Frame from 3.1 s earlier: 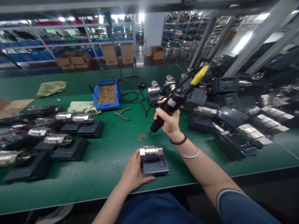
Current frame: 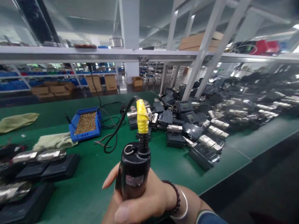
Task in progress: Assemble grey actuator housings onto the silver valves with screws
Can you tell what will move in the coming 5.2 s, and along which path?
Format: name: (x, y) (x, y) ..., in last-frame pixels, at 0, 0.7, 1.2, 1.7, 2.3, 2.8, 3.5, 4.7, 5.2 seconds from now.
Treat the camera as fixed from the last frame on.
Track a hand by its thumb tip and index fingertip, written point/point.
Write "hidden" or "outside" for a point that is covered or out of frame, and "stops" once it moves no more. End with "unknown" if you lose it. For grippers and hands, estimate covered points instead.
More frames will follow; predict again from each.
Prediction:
black electric screwdriver with yellow tape: (135, 171) (156, 148) (168, 135) (145, 137) (164, 150) (152, 167) (123, 169) (135, 181) (122, 193)
grey actuator housing with silver valve: (60, 164) (60, 164) (61, 164) (82, 170) (103, 193) (104, 194) (111, 193) (103, 195) (103, 195)

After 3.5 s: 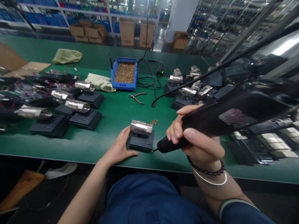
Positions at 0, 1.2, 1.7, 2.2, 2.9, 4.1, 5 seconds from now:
black electric screwdriver with yellow tape: (220, 118) (230, 138) (232, 142) (206, 117) (185, 117) (218, 97) (183, 97)
grey actuator housing with silver valve: (142, 136) (141, 135) (141, 135) (142, 136) (142, 136) (156, 148) (156, 148)
left hand: (136, 151)/(133, 128) (157, 158)/(158, 156) (157, 161)/(156, 157) (137, 153)/(137, 129) (137, 151)/(137, 128) (143, 133)/(143, 129) (139, 140)/(134, 126)
right hand: (187, 132)/(181, 114) (269, 136)/(241, 118) (265, 173)/(234, 128) (176, 132)/(172, 115) (158, 147)/(149, 120) (221, 93)/(214, 81) (169, 101)/(168, 85)

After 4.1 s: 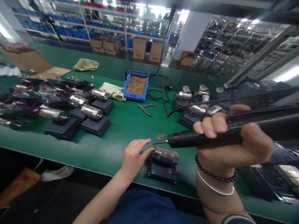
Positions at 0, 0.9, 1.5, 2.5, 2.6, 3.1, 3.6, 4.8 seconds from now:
black electric screwdriver with yellow tape: (243, 128) (208, 123) (177, 113) (167, 112) (168, 111) (179, 116) (291, 131) (265, 129)
grey actuator housing with silver valve: (164, 164) (164, 164) (165, 163) (165, 164) (165, 163) (164, 159) (166, 161) (158, 157)
left hand: (152, 146)/(152, 142) (146, 153)/(143, 138) (165, 179)/(149, 146) (164, 178)/(150, 145) (162, 176)/(149, 144) (161, 172)/(149, 143) (156, 146)/(158, 141) (157, 166)/(150, 142)
right hand: (247, 124)/(238, 111) (193, 125)/(192, 109) (162, 116)/(164, 109) (154, 121)/(151, 112) (157, 119)/(153, 109) (169, 115)/(171, 109) (286, 123)/(274, 111) (233, 130)/(232, 119)

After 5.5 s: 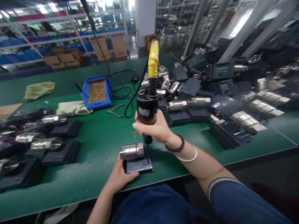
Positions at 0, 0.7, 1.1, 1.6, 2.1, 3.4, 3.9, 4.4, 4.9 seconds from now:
black electric screwdriver with yellow tape: (148, 111) (159, 103) (158, 107) (210, 157) hidden hidden (213, 174) (195, 148) (164, 115)
grey actuator housing with silver valve: (136, 158) (141, 155) (141, 154) (137, 159) (137, 159) hidden hidden (207, 133) (207, 133)
grey actuator housing with silver valve: (57, 150) (57, 150) (57, 150) (57, 150) (57, 150) (57, 150) (57, 150) (57, 150) (70, 150)
left hand: (138, 170)/(131, 155) (142, 168)/(133, 149) (140, 167)/(130, 148) (134, 164)/(133, 155) (137, 175)/(130, 161) unknown
right hand: (130, 128)/(136, 122) (140, 114)/(142, 105) (142, 112)/(145, 104) unknown

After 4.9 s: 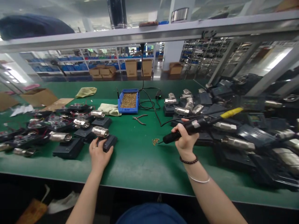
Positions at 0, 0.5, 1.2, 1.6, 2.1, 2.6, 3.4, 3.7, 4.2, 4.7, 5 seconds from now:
black electric screwdriver with yellow tape: (191, 128) (194, 129) (221, 149) (206, 148) (181, 133) (166, 129) (206, 143) (195, 145) (191, 122) (195, 123) (225, 133)
grey actuator housing with silver valve: (104, 138) (140, 148) (144, 149) stops
left hand: (110, 145)/(107, 140) (143, 161)/(142, 151) (163, 165)/(166, 165) (151, 168)/(153, 163) (149, 154)/(150, 154) (149, 154)/(150, 154) (144, 171)/(147, 169) (127, 172)/(132, 170) (128, 167)/(131, 166) (135, 164)/(138, 163) (162, 157)/(161, 151)
right hand: (178, 123)/(181, 121) (178, 126)/(181, 121) (226, 144)/(223, 130) (197, 152)/(191, 134) (161, 140)/(163, 129) (150, 141)/(147, 129) (208, 146)/(203, 129) (198, 147)/(196, 132) (175, 121)/(179, 118) (180, 122)/(183, 116) (224, 130)/(220, 118)

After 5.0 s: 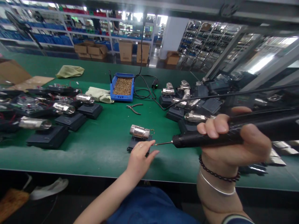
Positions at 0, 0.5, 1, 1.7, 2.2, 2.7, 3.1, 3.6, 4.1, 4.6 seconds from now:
black electric screwdriver with yellow tape: (243, 129) (244, 137) (200, 128) (142, 95) (135, 96) (163, 94) (182, 129) (175, 137) (149, 118) (134, 115)
grey actuator housing with silver valve: (140, 138) (140, 138) (140, 138) (144, 142) (145, 143) (139, 141) (138, 140) (138, 140) (141, 141) (142, 148)
left hand: (157, 149)/(157, 143) (157, 150)/(157, 153) (142, 152)/(147, 148) (148, 158)/(151, 157) (150, 159)/(153, 158) (144, 157)/(148, 157) (143, 158)/(145, 157) (143, 158)/(145, 158) (135, 160)/(134, 132) (139, 159)/(140, 136)
right hand: (244, 126)/(239, 111) (260, 138)/(244, 118) (208, 136)/(200, 115) (133, 100)/(134, 94) (127, 102)/(130, 101) (155, 93)/(158, 85) (192, 134)/(179, 113) (189, 145)/(176, 122) (131, 132)/(132, 117) (118, 128)/(122, 124)

